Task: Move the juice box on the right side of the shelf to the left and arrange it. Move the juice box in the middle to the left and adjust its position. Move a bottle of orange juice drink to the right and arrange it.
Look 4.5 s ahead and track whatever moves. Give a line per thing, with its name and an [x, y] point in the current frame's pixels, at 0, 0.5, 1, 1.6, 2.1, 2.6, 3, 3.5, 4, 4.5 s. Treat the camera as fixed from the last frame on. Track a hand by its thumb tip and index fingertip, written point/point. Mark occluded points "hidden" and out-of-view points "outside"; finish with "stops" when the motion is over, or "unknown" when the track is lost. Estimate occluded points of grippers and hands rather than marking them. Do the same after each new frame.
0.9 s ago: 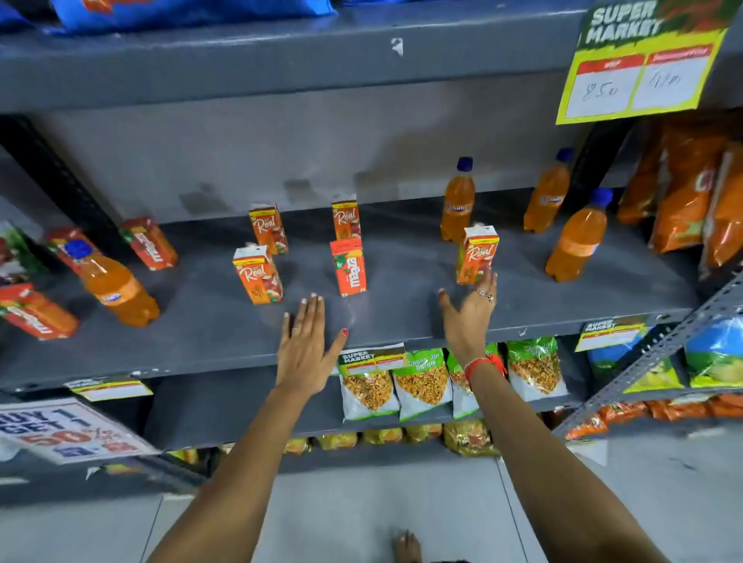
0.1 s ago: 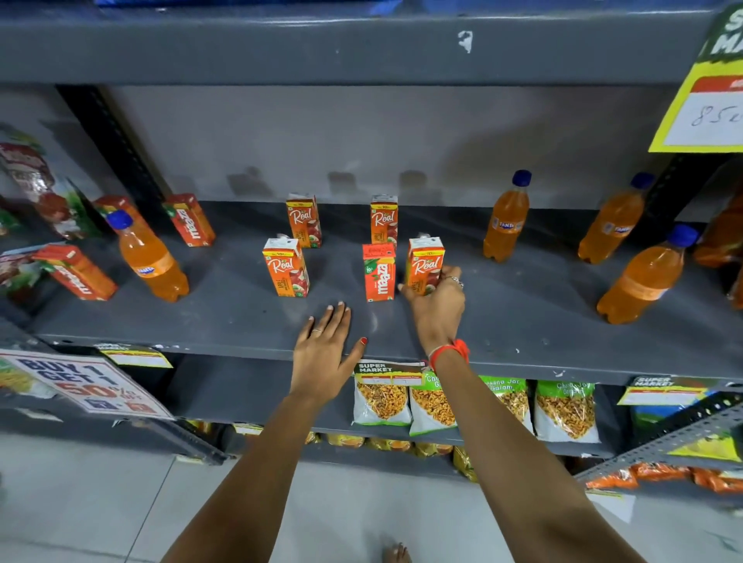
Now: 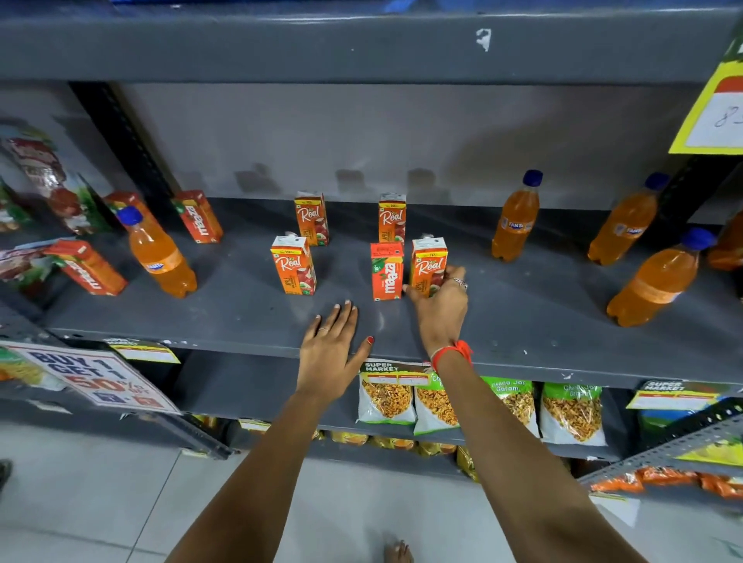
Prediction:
red Maaza juice box: [387, 270] [387, 270] [385, 272] [240, 287] [218, 255] stops
orange Fanta bottle with blue cap: [160, 255] [160, 255] [160, 255] [160, 255] [160, 255] [166, 252] [224, 274] [434, 273] [555, 271] [547, 281]
left hand: [368, 337]/[352, 306] [366, 337]/[351, 308] [295, 343]/[281, 313] [161, 331]/[163, 310] [153, 325]/[145, 299] [156, 326]/[145, 297] [156, 326]/[146, 300] [263, 333]/[255, 308] [322, 331]/[309, 308] [322, 330]/[310, 307]
right hand: [404, 285]/[437, 272] [374, 291]/[406, 267] [370, 288]/[400, 272] [217, 303]/[253, 293] [196, 272]/[229, 258] [135, 268]/[173, 246] [187, 289]/[223, 266] [393, 282]/[437, 273] [521, 274]/[567, 273] [440, 281]/[470, 247]

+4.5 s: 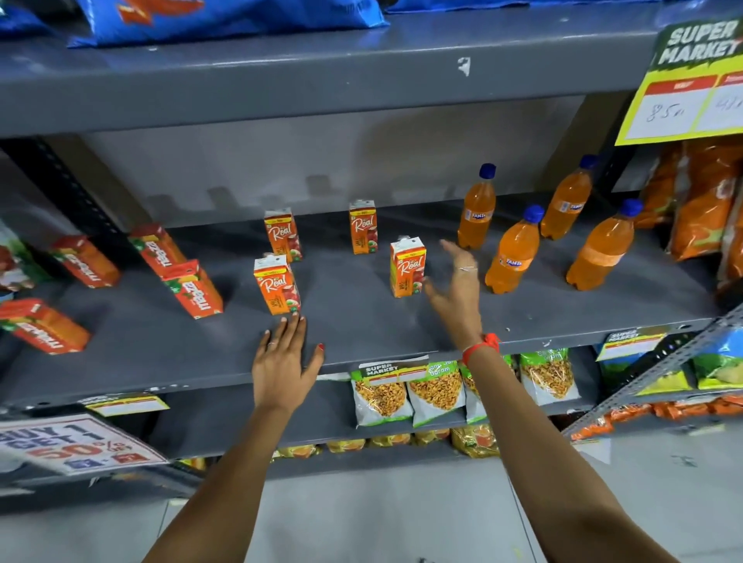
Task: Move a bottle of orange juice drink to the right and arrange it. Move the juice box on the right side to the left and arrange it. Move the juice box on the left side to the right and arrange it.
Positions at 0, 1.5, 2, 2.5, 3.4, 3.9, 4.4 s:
Real juice box: [407, 267] [407, 267] [407, 267] [407, 267] [407, 267] [407, 267] [370, 273]
red Maaza juice box: [193, 289] [193, 289] [199, 288] [147, 304] [147, 311] stops
left hand: [318, 345]/[299, 325] [176, 374]/[164, 342] [143, 375]/[133, 337] [110, 308]/[130, 304] [101, 328]/[113, 320] [188, 334]/[192, 309] [352, 269]/[360, 268]
right hand: [422, 277]/[444, 242] [222, 339]/[223, 307] [199, 306]/[210, 282] [137, 316]/[155, 293] [171, 318]/[179, 313] [387, 291]/[381, 299] [385, 264]/[373, 267]

